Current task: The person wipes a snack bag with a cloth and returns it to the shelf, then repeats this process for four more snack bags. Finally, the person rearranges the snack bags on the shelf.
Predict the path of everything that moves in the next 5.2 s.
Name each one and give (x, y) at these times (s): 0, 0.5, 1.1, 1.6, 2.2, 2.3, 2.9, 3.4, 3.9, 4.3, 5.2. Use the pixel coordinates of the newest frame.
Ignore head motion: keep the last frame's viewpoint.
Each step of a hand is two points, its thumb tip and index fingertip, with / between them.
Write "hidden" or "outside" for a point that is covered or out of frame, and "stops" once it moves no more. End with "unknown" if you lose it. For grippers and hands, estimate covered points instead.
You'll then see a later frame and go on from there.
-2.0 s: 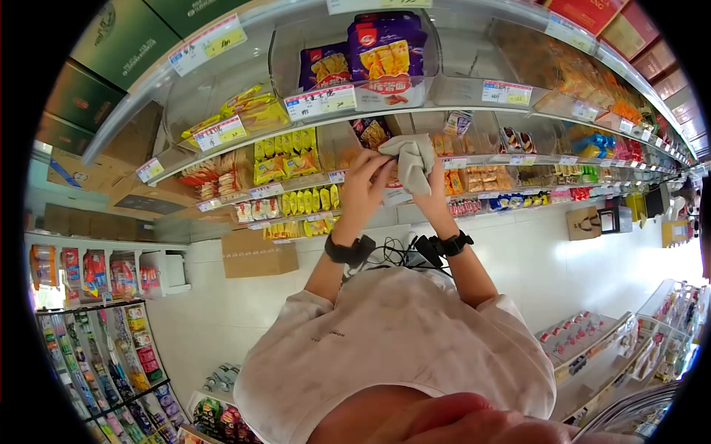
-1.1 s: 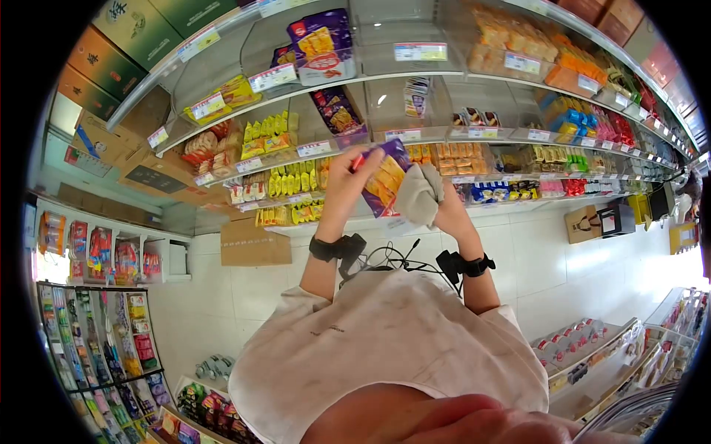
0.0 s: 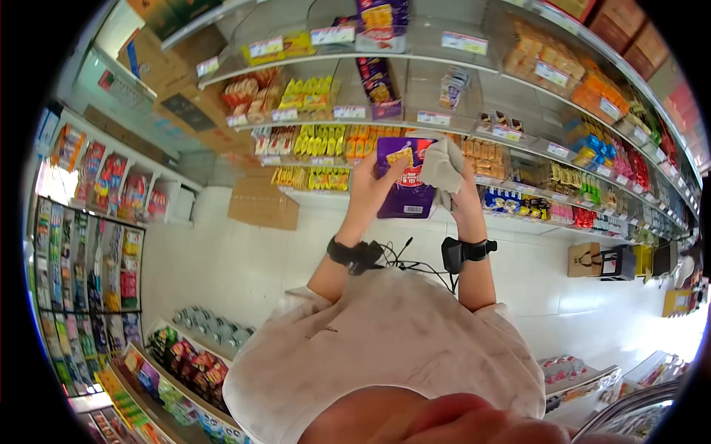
grey cleaning cloth: (442, 168) (349, 191) (306, 183) (398, 206) (493, 196) (485, 201) (445, 149) (384, 110) (393, 44) (397, 10) (406, 30)
purple snack bag: (404, 178) (330, 169) (322, 154) (358, 173) (467, 178) (465, 163) (414, 111) (370, 114) (368, 51) (371, 20) (380, 19)
left hand: (406, 163)/(406, 155) (314, 152)/(318, 150) (295, 162)/(315, 179) (332, 148)/(348, 164) (478, 153)/(474, 162) (474, 142)/(470, 155) (416, 107)/(415, 106) (354, 105)/(355, 96) (340, 41)/(341, 35) (359, 11)/(355, 14) (360, 5)/outside
right hand: (439, 161)/(433, 145) (341, 187)/(344, 175) (301, 186)/(301, 157) (387, 205)/(391, 186) (492, 190)/(493, 169) (485, 194)/(487, 175) (440, 138)/(440, 135) (374, 117)/(384, 94) (380, 48)/(393, 31) (396, 15)/outside (394, 35)/(408, 21)

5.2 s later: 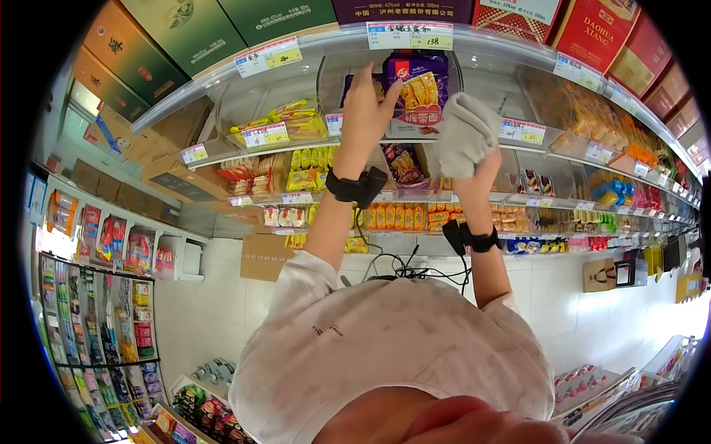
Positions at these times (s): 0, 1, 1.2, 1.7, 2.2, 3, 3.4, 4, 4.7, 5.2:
grey cleaning cloth: (467, 133) hidden hidden (412, 171) (457, 179) (380, 245) (387, 249) (511, 275) (529, 285) (468, 307)
purple snack bag: (407, 165) hidden hidden hidden (417, 169) (362, 224) (371, 205) (485, 241) (507, 264) (447, 245)
left hand: (393, 79)/(373, 63) (403, 151)/(397, 150) (403, 150)/(398, 144) (406, 158)/(396, 150) (418, 163)/(416, 159) (345, 213)/(341, 207) (367, 220)/(382, 210) (498, 235)/(496, 227) (529, 271)/(524, 253) (469, 275)/(465, 258)
right hand: (453, 142)/(467, 116) (395, 168)/(401, 164) (398, 175)/(403, 169) (412, 173)/(415, 168) (450, 184)/(461, 172) (381, 249)/(380, 237) (390, 261)/(385, 227) (506, 279)/(509, 257) (537, 274)/(540, 241) (456, 305)/(471, 266)

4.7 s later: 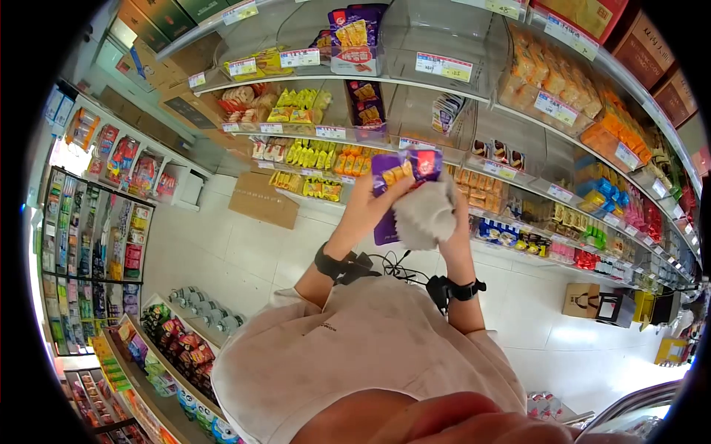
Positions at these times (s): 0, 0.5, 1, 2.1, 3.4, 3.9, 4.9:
grey cleaning cloth: (424, 215) (336, 207) (283, 203) (264, 196) (354, 24) (381, 28) (376, 144)
purple snack bag: (402, 186) (342, 152) (281, 168) (245, 180) (333, 43) (354, 45) (354, 43)
left hand: (410, 186)/(409, 168) (329, 164)/(347, 162) (242, 154)/(259, 167) (201, 168)/(222, 170) (296, 39)/(300, 30) (326, 36)/(314, 25) (351, 109)/(354, 112)
right hand: (432, 202)/(448, 173) (328, 204)/(339, 161) (279, 204)/(288, 175) (263, 208)/(260, 194) (349, 45)/(349, 20) (377, 41)/(381, 20) (369, 153)/(374, 142)

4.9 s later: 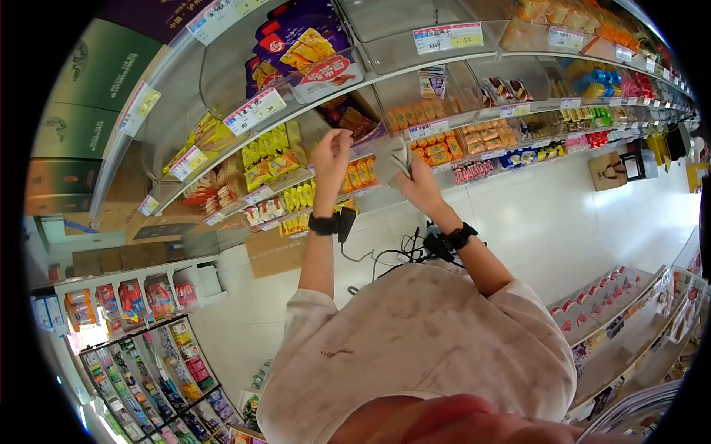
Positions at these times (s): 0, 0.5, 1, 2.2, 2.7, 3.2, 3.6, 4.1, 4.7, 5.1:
grey cleaning cloth: (400, 158) (349, 97) (349, 109) (354, 118) (353, 117) (352, 117) (352, 116) (374, 116) (338, 207) (347, 224)
purple snack bag: (353, 120) (353, 120) (353, 120) (353, 120) (342, 111) (348, 112) (341, 121) (335, 121) (316, 203) (324, 228)
left hand: (347, 133)/(350, 134) (345, 98)/(343, 103) (350, 106)/(355, 112) (353, 120)/(356, 122) (354, 115)/(359, 120) (331, 102)/(337, 103) (325, 105)/(338, 110) (316, 130)/(321, 130) (292, 191)/(311, 192) (297, 236)/(307, 234)
right hand: (399, 172)/(396, 156) (349, 106)/(346, 103) (346, 137)/(355, 113) (352, 139)/(361, 126) (353, 143)/(359, 137) (350, 140)/(360, 129) (352, 117)/(355, 109) (386, 126)/(378, 91) (348, 217)/(322, 177) (354, 232)/(335, 200)

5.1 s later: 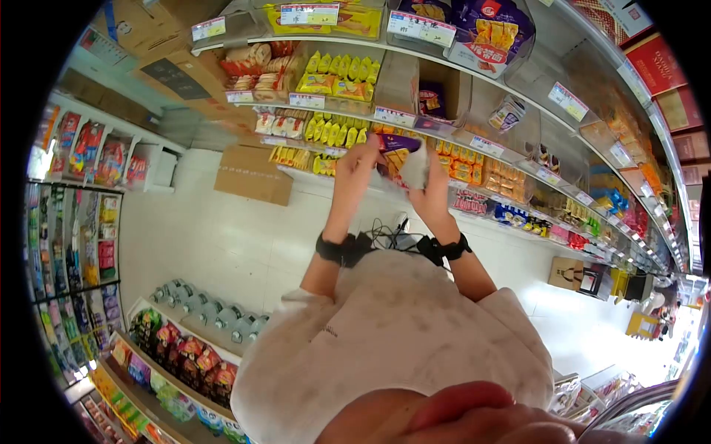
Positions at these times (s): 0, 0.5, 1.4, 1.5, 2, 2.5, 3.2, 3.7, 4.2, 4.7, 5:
grey cleaning cloth: (416, 169) (449, 185) (527, 234) (533, 232) (549, 275) (566, 296) (541, 285) (557, 289) (537, 268) (518, 267) (520, 276)
purple snack bag: (397, 159) (413, 187) (525, 233) (532, 240) (553, 267) (572, 291) (556, 306) (559, 303) (550, 250) (521, 264) (541, 276)
left hand: (377, 147)/(378, 154) (404, 188)/(410, 178) (515, 207)/(512, 210) (524, 214)/(520, 213) (549, 248)/(535, 251) (569, 281)/(561, 265) (566, 288)/(556, 280) (562, 300)/(560, 273) (539, 270)/(529, 236) (518, 258)/(511, 235) (546, 274)/(540, 253)
right hand: (413, 180)/(423, 142) (443, 198)/(459, 168) (532, 236)/(535, 214) (536, 240)/(540, 218) (551, 280)/(564, 247) (558, 307)/(577, 280) (538, 292)/(551, 264) (556, 291)/(564, 275) (532, 279)/(548, 256) (528, 267)/(525, 241) (528, 276)/(527, 256)

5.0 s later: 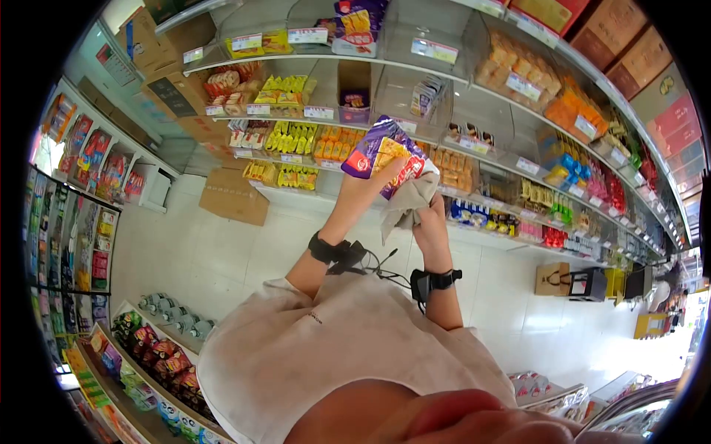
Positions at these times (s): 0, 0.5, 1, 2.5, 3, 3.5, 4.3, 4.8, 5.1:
grey cleaning cloth: (409, 200) (439, 215) (381, 181) (364, 47) (381, 22) (376, 29) (364, 85) (361, 90) (357, 80)
purple snack bag: (388, 159) (418, 188) (368, 139) (335, 29) (358, 24) (352, 22) (357, 43) stops
left hand: (398, 159)/(394, 149) (430, 198)/(425, 180) (346, 153)/(349, 147) (314, 34)/(313, 30) (337, 24)/(334, 18) (340, 19)/outside (359, 97)/(354, 96) (359, 101)/(356, 98) (359, 81)/(363, 85)
right hand: (415, 196)/(412, 180) (446, 219)/(440, 198) (381, 182)/(378, 166) (363, 51)/(365, 34) (378, 27)/(382, 8) (377, 33)/(378, 13) (357, 87)/(359, 84) (353, 92)/(360, 94) (352, 83)/(357, 79)

